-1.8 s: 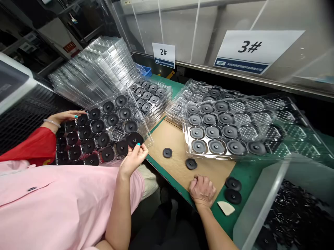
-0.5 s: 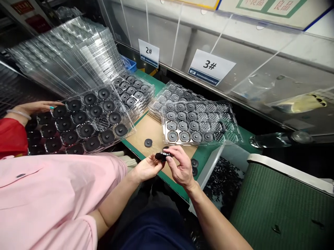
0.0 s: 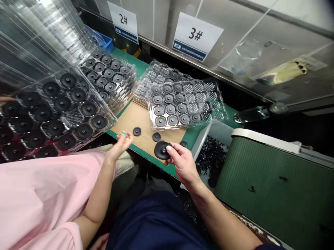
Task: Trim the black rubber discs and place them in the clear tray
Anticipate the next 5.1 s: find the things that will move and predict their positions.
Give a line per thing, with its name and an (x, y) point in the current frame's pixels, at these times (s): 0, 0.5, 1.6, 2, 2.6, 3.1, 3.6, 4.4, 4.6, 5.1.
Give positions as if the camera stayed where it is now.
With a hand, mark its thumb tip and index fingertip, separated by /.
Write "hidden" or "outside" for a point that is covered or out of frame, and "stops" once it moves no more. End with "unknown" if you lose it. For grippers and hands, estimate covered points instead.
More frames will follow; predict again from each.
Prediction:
black rubber disc: (163, 150) (158, 176) (154, 183) (154, 183) (154, 188) (156, 190) (157, 190) (141, 199) (143, 197) (142, 194)
cream wedge-shaped trimming tool: (179, 161) (179, 161) (179, 161) (179, 161) (179, 161) (179, 161) (179, 161) (175, 160) (175, 159) (172, 159)
left hand: (132, 135)/(126, 137) (156, 192)/(157, 181) (153, 191)/(157, 190) (153, 190)/(159, 189) (154, 200)/(157, 196) (158, 202)/(161, 197) (162, 205)/(165, 198) (108, 155)/(103, 162) (153, 206)/(142, 184) (153, 215)/(146, 178)
right hand: (166, 146)/(163, 147) (167, 167)/(160, 163) (166, 170)/(158, 167) (166, 170)/(158, 167) (165, 170)/(155, 173) (171, 171)/(162, 173) (173, 173)/(163, 175) (171, 162)/(174, 158) (173, 162)/(175, 157) (169, 164)/(170, 159)

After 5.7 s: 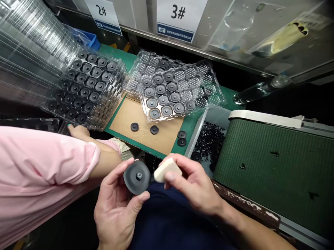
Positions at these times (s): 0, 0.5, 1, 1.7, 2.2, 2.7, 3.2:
black rubber disc: (137, 177) (137, 181) (137, 184) (139, 190) (138, 190) (144, 188) (146, 186)
cream wedge-shaped trimming tool: (167, 170) (157, 179) (155, 183) (162, 187) (169, 168) (162, 191) (166, 189)
left hand: (145, 189)/(125, 167) (146, 193)/(126, 173) (147, 196)/(126, 175) (150, 206)/(129, 182) (144, 206)/(127, 175) (152, 203)/(134, 173) (156, 200)/(137, 170)
right hand: (163, 171)/(159, 172) (155, 181)/(154, 188) (152, 188)/(149, 193) (157, 197)/(155, 203) (166, 169)/(162, 174) (160, 195)/(151, 194) (163, 192)/(157, 195)

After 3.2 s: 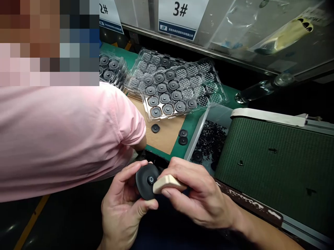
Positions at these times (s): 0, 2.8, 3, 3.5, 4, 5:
black rubber disc: (148, 182) (157, 180) (160, 179) hidden hidden hidden
cream wedge-shaped trimming tool: (168, 184) (175, 190) (178, 191) (199, 171) (172, 136) (193, 105)
clear plastic tray partly filled with discs: (182, 89) (182, 89) (182, 89) (182, 89) (154, 104) (167, 93)
black rubber disc: (156, 112) (156, 112) (156, 112) (156, 112) (123, 120) (155, 125)
black rubber disc: (153, 101) (153, 101) (153, 101) (153, 101) (122, 105) (147, 117)
left hand: (158, 195)/(139, 165) (156, 195)/(151, 164) (155, 189)/(151, 165) (162, 194)/(161, 177) (139, 118)/(146, 122) (149, 145)/(146, 144)
right hand: (165, 188)/(159, 190) (162, 173)/(167, 185) (163, 175)/(169, 184) (194, 158)/(191, 159) (171, 124)/(171, 129) (191, 97)/(190, 99)

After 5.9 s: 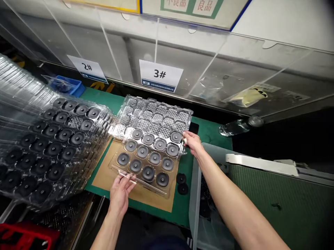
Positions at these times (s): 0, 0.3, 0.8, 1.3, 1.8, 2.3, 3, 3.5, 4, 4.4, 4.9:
cream wedge-shaped trimming tool: (185, 142) (184, 136) hidden hidden hidden (155, 190) (155, 208) (155, 206) (154, 206) (159, 193) (157, 216)
clear plastic tray partly filled with discs: (153, 144) (149, 134) (145, 126) (145, 128) (148, 126) stops
black rubber disc: (162, 180) (157, 165) (156, 156) (155, 158) (157, 158) (141, 178) (145, 185) (144, 184) (143, 184) (146, 169) (138, 179)
black rubber disc: (149, 173) (145, 159) (144, 150) stops
left hand: (130, 175)/(126, 173) (128, 158)/(124, 159) (127, 154)/(126, 154) (127, 156)/(128, 155) (133, 162)/(134, 161) (137, 175)/(142, 182) (139, 181)/(145, 189) (138, 180)/(144, 188) (137, 180)/(142, 191) (137, 168)/(144, 174) (126, 174)/(138, 179)
right hand: (183, 132)/(183, 134) (184, 127)/(184, 129) (175, 144)/(174, 144) (163, 155)/(162, 153) (159, 161)/(158, 159) (145, 183)/(146, 176) (153, 182)/(151, 182) (153, 180)/(151, 182) (152, 180)/(149, 180) (156, 165)/(152, 162) (152, 172)/(148, 163)

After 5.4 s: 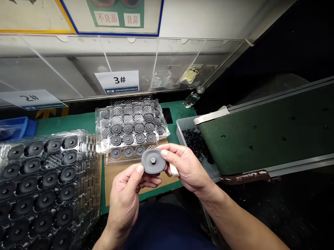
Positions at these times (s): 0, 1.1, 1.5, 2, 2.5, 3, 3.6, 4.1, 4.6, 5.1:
cream wedge-shaped trimming tool: (174, 170) (173, 158) hidden hidden hidden (162, 184) (161, 188) (162, 188) (161, 184) (160, 181)
black rubber disc: (153, 161) (161, 151) (153, 148) stops
black rubber disc: (140, 151) (140, 151) (140, 151) (140, 150) (140, 169) (149, 175) (148, 180) (149, 180) (148, 177) (148, 176)
left hand: (145, 164)/(154, 166) (145, 163)/(150, 163) (136, 164)/(135, 163) (133, 159)/(136, 159) (137, 167)/(140, 170) (143, 174)/(148, 179) (142, 179)/(147, 184) (142, 179)/(148, 184) (142, 174)/(147, 181) (140, 172)/(146, 178)
right hand: (158, 151)/(153, 153) (165, 144)/(162, 144) (156, 147)/(154, 145) (143, 151)/(143, 148) (143, 170)/(143, 169) (154, 167)/(159, 183) (152, 169)/(158, 185) (153, 169)/(159, 185) (152, 166)/(157, 182) (151, 164)/(157, 180)

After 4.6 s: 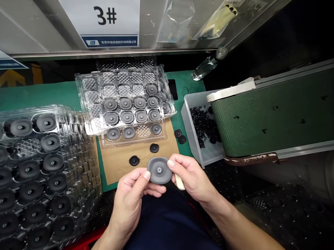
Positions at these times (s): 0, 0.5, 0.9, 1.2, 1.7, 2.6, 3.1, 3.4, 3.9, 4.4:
cream wedge-shaped trimming tool: (180, 182) (178, 178) (178, 178) (178, 179) (175, 180) (162, 147) (158, 159) hidden hidden hidden
black rubber disc: (159, 170) (159, 168) (159, 167) (158, 168) (157, 169) (144, 131) (144, 131) (146, 130) (145, 132) (144, 132)
left hand: (153, 169)/(158, 174) (151, 167)/(157, 172) (152, 167)/(158, 171) (151, 168)/(156, 172) (150, 168)/(156, 172) (136, 155)/(136, 154) (132, 157)/(132, 156) (131, 159)/(133, 159) (123, 174)/(127, 174) unknown
right hand: (167, 159)/(172, 176) (165, 156)/(171, 174) (165, 156)/(172, 174) (165, 156)/(171, 174) (163, 158)/(169, 175) (159, 136)/(158, 139) (155, 149)/(154, 152) (145, 134)/(147, 132) (144, 132)/(146, 131) (78, 168)/(88, 158)

